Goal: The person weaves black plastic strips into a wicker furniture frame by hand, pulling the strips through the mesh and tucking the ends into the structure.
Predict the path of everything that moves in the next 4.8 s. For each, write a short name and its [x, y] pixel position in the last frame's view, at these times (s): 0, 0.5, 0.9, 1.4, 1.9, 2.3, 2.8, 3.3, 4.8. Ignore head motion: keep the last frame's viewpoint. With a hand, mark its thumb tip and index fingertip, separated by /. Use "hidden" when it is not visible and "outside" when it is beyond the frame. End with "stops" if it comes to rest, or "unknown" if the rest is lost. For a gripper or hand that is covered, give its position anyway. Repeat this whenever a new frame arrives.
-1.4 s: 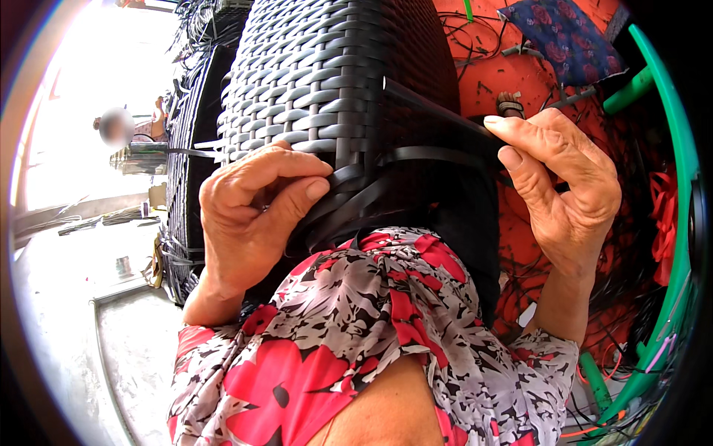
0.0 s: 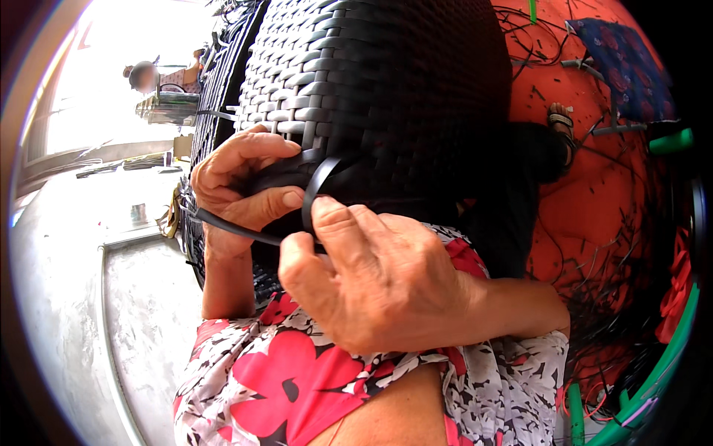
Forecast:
black wicker furniture frame: [368, 95] [326, 97] [310, 86] [320, 81] [313, 76] [317, 117] [321, 122] [329, 109] [327, 76]
black plastic strip: [251, 233] [190, 208] [165, 212] [184, 143] [172, 146] [164, 143] [164, 159] [171, 148] [225, 155]
black plastic strip: hidden hidden hidden [254, 160] [270, 82] [231, 88] [218, 100] [182, 100] [402, 120]
left hand: [306, 202]/[288, 150] [245, 166]/[237, 138] [259, 184]/[246, 137] [196, 128]/[221, 119] [192, 123]/[218, 115] [182, 131]/[208, 115] [166, 150]/[198, 130] [170, 138]/[190, 132] [197, 153]/[216, 150]
right hand: [314, 252]/[310, 236] [231, 219]/[241, 202] [206, 231]/[221, 204] [345, 118]/[330, 81] [289, 112]/[305, 99] [271, 99]/[270, 94] [259, 102]/[248, 102] [203, 115]/[209, 119] [578, 39]/[529, 91]

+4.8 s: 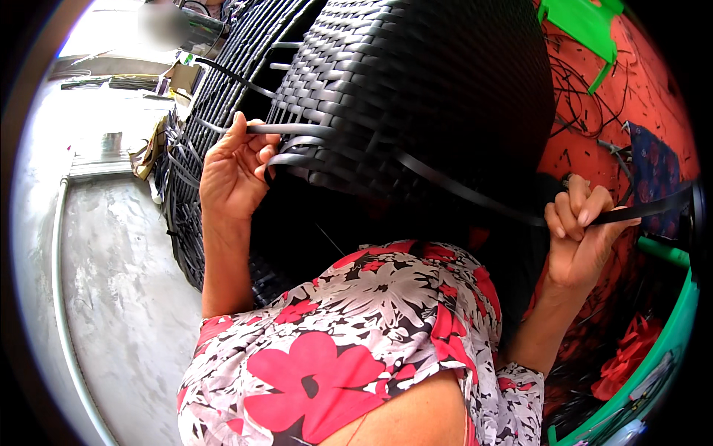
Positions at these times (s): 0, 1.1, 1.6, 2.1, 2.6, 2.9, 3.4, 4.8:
black wicker furniture frame: [407, 95] [411, 110] [415, 103] [408, 101] [425, 131] [448, 132] [470, 134] [462, 129]
black plastic strip: [262, 129] [276, 117] stops
black plastic strip: [490, 204] [433, 243] [431, 191] [396, 221] [397, 263] [541, 297] [475, 177] [442, 188]
left hand: [232, 116]/[258, 123] [373, 254]/[383, 233] [345, 145]/[342, 112] [382, 168]/[371, 167] [377, 213]/[375, 204] [370, 195]/[367, 181] [386, 200]/[390, 174] [395, 196]/[402, 187]
right hand: [641, 214]/[587, 226] [455, 259]/[472, 249] [445, 227]/[439, 211] [401, 200]/[418, 165] [398, 243]/[412, 212] [535, 296]/[497, 225] [480, 190]/[470, 192] [448, 185]/[457, 210]

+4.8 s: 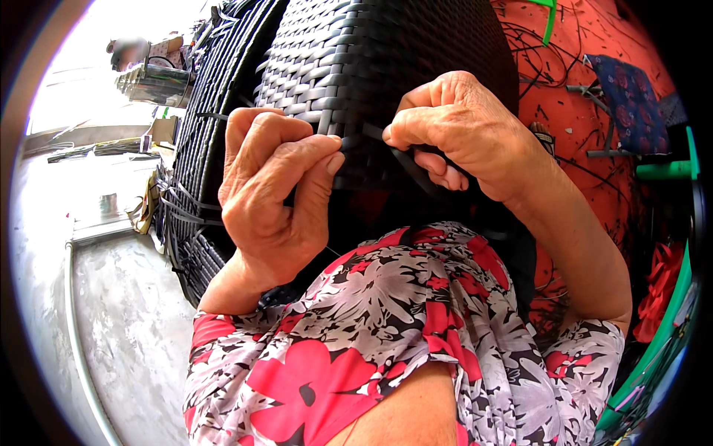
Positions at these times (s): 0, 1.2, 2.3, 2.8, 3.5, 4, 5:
black wicker furniture frame: [379, 72] [361, 78] [355, 78] [361, 74] [360, 77] [356, 76] [383, 41]
black plastic strip: [377, 133] [369, 137] [363, 135] [374, 137] [378, 134] [369, 136] [388, 120]
left hand: [334, 156]/[332, 140] [335, 155]/[324, 142] [339, 164]/[330, 149] [350, 165]/[344, 149] [346, 163]/[341, 149] [350, 160]/[343, 146] [355, 109]/[325, 113]
right hand: [386, 130]/[404, 152] [371, 138]/[376, 149] [379, 132]/[424, 141] [384, 137]/[401, 151] [387, 127]/[408, 144] [373, 138]/[391, 151] [393, 117]/[402, 135]

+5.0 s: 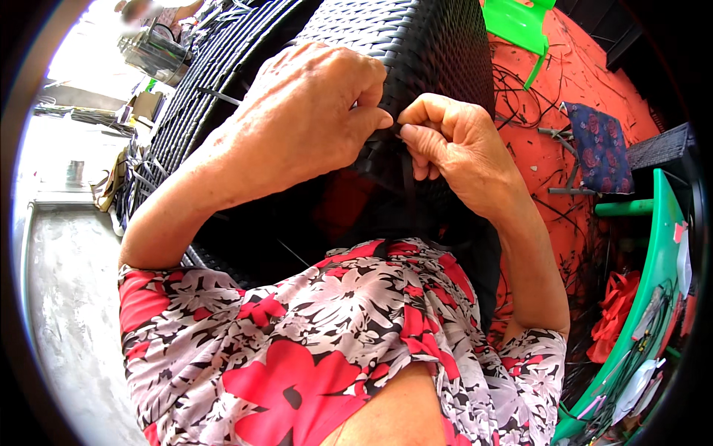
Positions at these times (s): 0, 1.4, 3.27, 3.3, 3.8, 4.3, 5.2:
black wicker furniture frame: [407, 61] [364, 50] [319, 28] [326, 24] [329, 30] [328, 60] [429, 67]
black plastic strip: [397, 129] [425, 127] [307, 106] [312, 104] [314, 112] [293, 92] hidden
left hand: [372, 113]/[345, 110] [366, 142]/[381, 132] [299, 123]/[302, 117] [301, 129]/[305, 122] [312, 123]/[316, 122] [263, 86]/[270, 79] [352, 114]/[356, 98]
right hand: [400, 128]/[404, 145] [467, 119]/[519, 116] [316, 102]/[327, 95] [322, 106]/[330, 94] [316, 115]/[330, 110] [377, 70]/[386, 66] [449, 137]/[480, 137]

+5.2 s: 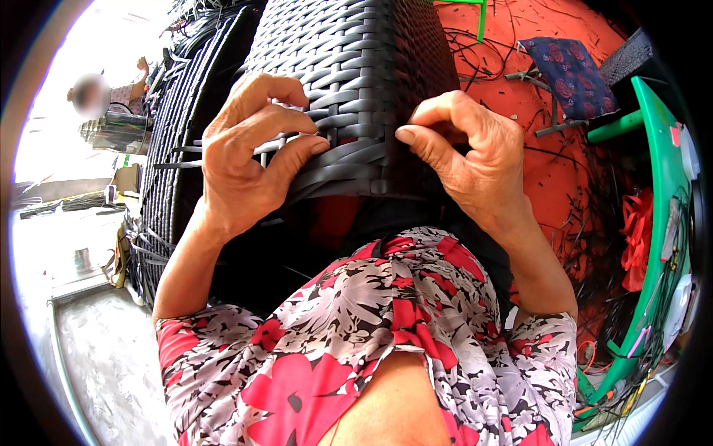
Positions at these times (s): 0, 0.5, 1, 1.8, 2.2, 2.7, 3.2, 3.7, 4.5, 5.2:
black wicker furniture frame: [351, 84] [354, 95] [362, 101] [383, 98] [394, 85] [406, 84] [394, 99] [394, 99] [394, 99] [327, 95]
black plastic strip: hidden hidden hidden hidden hidden [381, 145] [376, 169] [355, 193] [317, 222] [398, 171]
black plastic strip: hidden hidden hidden hidden hidden hidden hidden [304, 156] [253, 176] [359, 147]
left hand: [308, 142]/[305, 129] [316, 148]/[307, 127] [332, 161]/[311, 137] [349, 132]/[335, 119] [341, 160]/[332, 142] [351, 144]/[313, 128] [353, 222]/[359, 179] [288, 161]/[267, 166] [259, 149]/[235, 168] [269, 180]/[263, 147]
right hand: [396, 133]/[423, 123] [390, 152]/[400, 145] [402, 159]/[411, 154] [409, 141]/[434, 135] [408, 142]/[401, 120] [386, 150]/[386, 130] [372, 260]/[380, 249] [347, 301]/[342, 290] [330, 330]/[326, 316] [421, 172]/[421, 153]

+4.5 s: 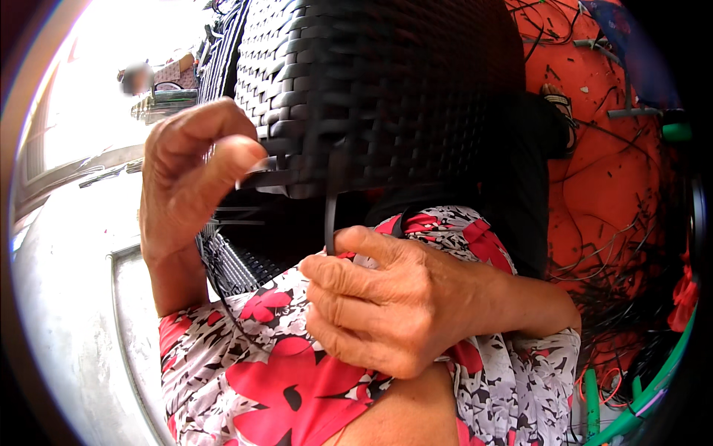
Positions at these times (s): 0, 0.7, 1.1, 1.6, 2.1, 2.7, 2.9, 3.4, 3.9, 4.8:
black wicker furniture frame: [373, 89] [331, 73] [260, 97] [222, 193] [316, 181] [186, 13] [186, 13] [235, 62] [227, 62] [243, 86]
black plastic strip: [331, 212] [394, 176] stops
black plastic strip: [258, 167] [364, 135] [290, 184] [232, 133] [324, 91] [277, 123] [338, 103] [342, 121] [312, 121] [352, 124]
left hand: [258, 141]/[242, 159] [279, 168]/[269, 134] [138, 225]/[241, 126] [170, 185]/[179, 156] [287, 130]/[284, 116] [249, 79]/[258, 61] [218, 79]/[215, 35] [294, 133]/[286, 124] [325, 176]/[305, 129] [340, 213]/[324, 176]
right hand: [334, 323]/[330, 310] [433, 174]/[443, 145] [435, 260]/[434, 196] [278, 183]/[366, 143] [369, 91]/[323, 48] [282, 118]/[267, 85] [368, 111]/[350, 79] [395, 127]/[354, 102] [344, 104]/[307, 83] [406, 121]/[362, 103]

